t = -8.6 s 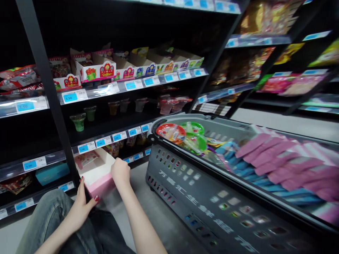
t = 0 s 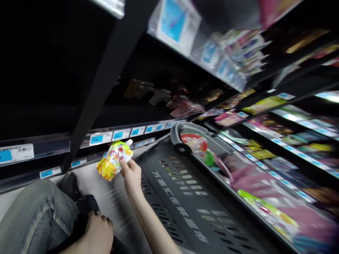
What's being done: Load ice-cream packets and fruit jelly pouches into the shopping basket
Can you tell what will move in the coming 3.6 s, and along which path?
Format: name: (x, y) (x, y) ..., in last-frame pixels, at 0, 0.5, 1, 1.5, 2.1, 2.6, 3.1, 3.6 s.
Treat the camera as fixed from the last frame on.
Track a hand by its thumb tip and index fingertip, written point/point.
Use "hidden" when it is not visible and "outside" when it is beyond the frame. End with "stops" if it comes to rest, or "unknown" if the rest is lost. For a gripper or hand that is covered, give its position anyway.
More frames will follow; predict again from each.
yellow-green jelly pouch: (114, 160) outside outside hidden outside outside outside outside
left hand: (112, 249)/(109, 223) (149, 253)/(143, 238) outside/(143, 250) outside outside/(140, 234) outside outside (128, 228)/outside
right hand: (121, 157)/(119, 161) (157, 218)/(147, 219) (163, 225)/(151, 209) unknown

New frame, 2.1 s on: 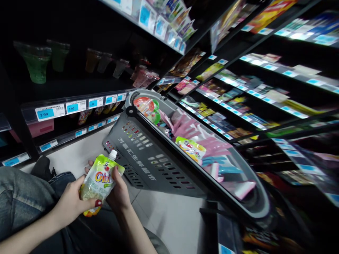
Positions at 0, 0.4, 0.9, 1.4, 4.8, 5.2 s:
yellow-green jelly pouch: (100, 183) (100, 187) (101, 188) (99, 197) hidden (205, 158)
yellow-green jelly pouch: hidden hidden hidden hidden (85, 126) (104, 192)
left hand: (100, 199)/(97, 184) (101, 216)/(100, 204) (101, 214)/(99, 205) (86, 182)/(106, 203) unknown
right hand: (113, 165)/(96, 162) (115, 165)/(94, 161) (124, 164)/(97, 161) (112, 191)/(111, 179) (82, 131)/(82, 131) (126, 167)/(118, 175)

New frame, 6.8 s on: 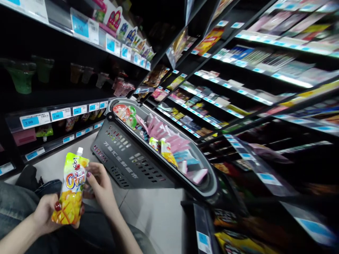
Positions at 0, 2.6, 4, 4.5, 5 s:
yellow-green jelly pouch: (71, 189) hidden (177, 161) stops
pink jelly pouch: hidden hidden (69, 150) (75, 170) (73, 163)
left hand: (59, 208)/(80, 195) (71, 205)/(75, 198) (66, 183)/(65, 172) (66, 182)/(67, 178) (65, 176)/(57, 164)
right hand: (86, 175)/(87, 168) (48, 121)/(48, 117) (66, 148)/(69, 147) unknown

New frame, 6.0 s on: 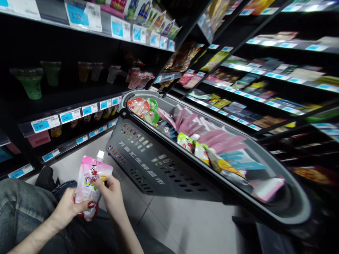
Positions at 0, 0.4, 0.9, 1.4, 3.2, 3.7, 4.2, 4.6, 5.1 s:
pink jelly pouch: (91, 186) (91, 185) (92, 185) (92, 184) hidden hidden hidden (238, 172) (238, 172)
pink jelly pouch: hidden hidden hidden hidden hidden hidden hidden (88, 172) (92, 188)
left hand: (94, 201)/(92, 201) (94, 200)/(90, 199) (93, 199)/(88, 199) (93, 199)/(88, 199) (85, 200)/(101, 193) (90, 208)/(95, 198) unknown

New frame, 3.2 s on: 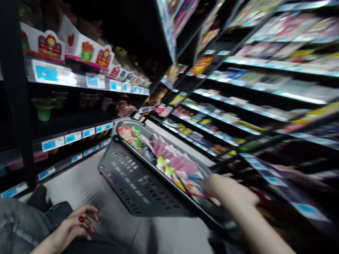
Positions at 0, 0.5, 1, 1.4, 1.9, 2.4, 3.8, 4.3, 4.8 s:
pink jelly pouch: hidden hidden hidden (86, 190) (90, 206) stops
left hand: (85, 218)/(97, 211) (82, 231)/(86, 220) unknown

